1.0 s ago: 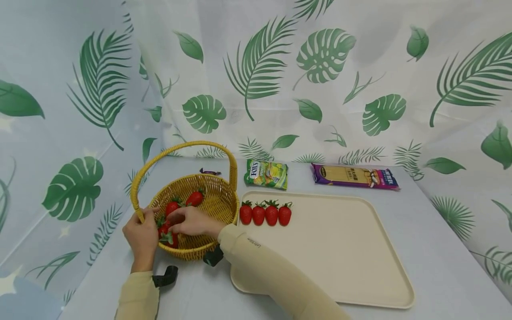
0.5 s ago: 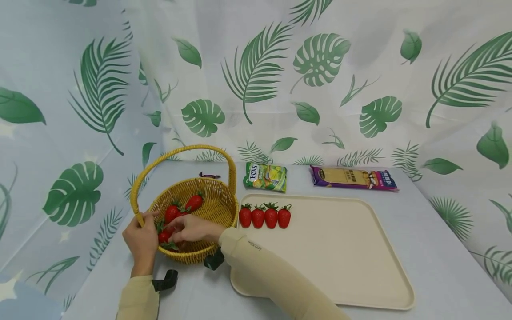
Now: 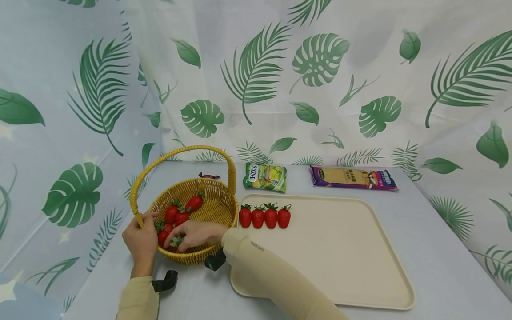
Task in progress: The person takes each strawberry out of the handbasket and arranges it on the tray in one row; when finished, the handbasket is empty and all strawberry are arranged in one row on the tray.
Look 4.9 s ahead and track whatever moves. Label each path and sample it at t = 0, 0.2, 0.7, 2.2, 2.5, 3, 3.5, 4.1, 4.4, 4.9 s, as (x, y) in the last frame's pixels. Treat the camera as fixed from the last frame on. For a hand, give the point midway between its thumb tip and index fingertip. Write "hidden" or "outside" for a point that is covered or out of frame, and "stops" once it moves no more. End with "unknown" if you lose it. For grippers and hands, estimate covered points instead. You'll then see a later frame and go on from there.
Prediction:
red strawberry: (174, 244) (177, 242) (186, 231) (248, 206) (263, 201) (289, 197) (308, 200) (307, 212) (304, 216) (301, 216)
right hand: (182, 249) (182, 250) (189, 238) (252, 205) (270, 194) (295, 183) (312, 194) (312, 207) (309, 211) (308, 211)

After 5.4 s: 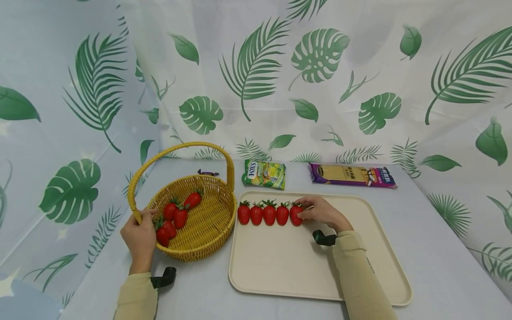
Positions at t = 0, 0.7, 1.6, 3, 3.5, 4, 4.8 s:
right hand: (305, 210) (311, 199) (253, 196) (179, 216) (173, 229) (175, 237) (175, 239)

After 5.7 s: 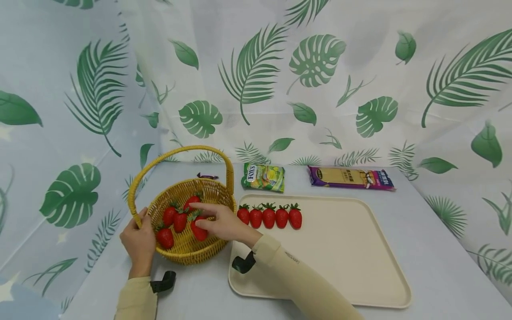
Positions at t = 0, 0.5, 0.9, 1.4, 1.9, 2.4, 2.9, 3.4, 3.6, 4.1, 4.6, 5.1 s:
red strawberry: (199, 229) (220, 220) (245, 214) (271, 205) (299, 198) (319, 209) (317, 215) (312, 217) (311, 217) stops
right hand: (201, 214) (225, 214) (251, 208) (277, 200) (306, 193) (325, 202) (323, 209) (319, 211) (318, 211) (316, 211) (319, 207) (321, 193)

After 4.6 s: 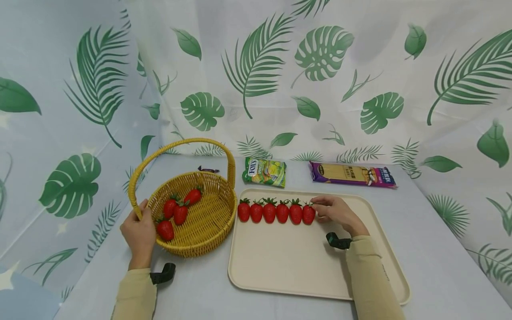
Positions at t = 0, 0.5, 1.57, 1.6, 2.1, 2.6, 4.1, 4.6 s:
red strawberry: (165, 229) (165, 229) (165, 229) (165, 229) (165, 229) (165, 229) (169, 236) (181, 229)
right hand: (320, 204) (323, 190) (229, 204) (226, 204) (196, 212) (183, 215) (177, 238) (182, 222)

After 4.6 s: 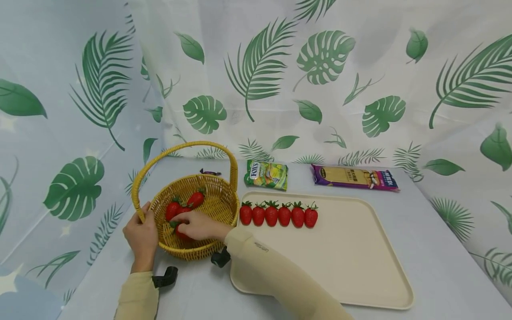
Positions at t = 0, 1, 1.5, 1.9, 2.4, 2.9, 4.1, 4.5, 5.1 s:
red strawberry: (183, 232) (226, 214) (252, 213) (268, 208) (297, 199) (321, 193) (328, 216) stops
right hand: (184, 224) (226, 211) (255, 210) (274, 207) (301, 193) (327, 187) (333, 210) stops

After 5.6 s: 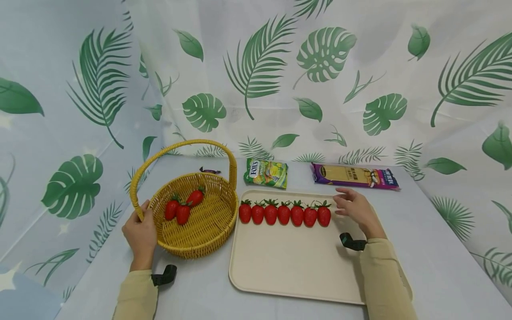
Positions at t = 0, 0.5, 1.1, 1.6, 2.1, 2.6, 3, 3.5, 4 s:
red strawberry: (183, 214) (183, 214) (183, 214) (183, 214) (183, 214) (183, 214) (183, 214) (179, 220) (177, 229)
right hand: (342, 192) (307, 192) (250, 197) (215, 201) (199, 190) (194, 190) (194, 196) (182, 211) (183, 224)

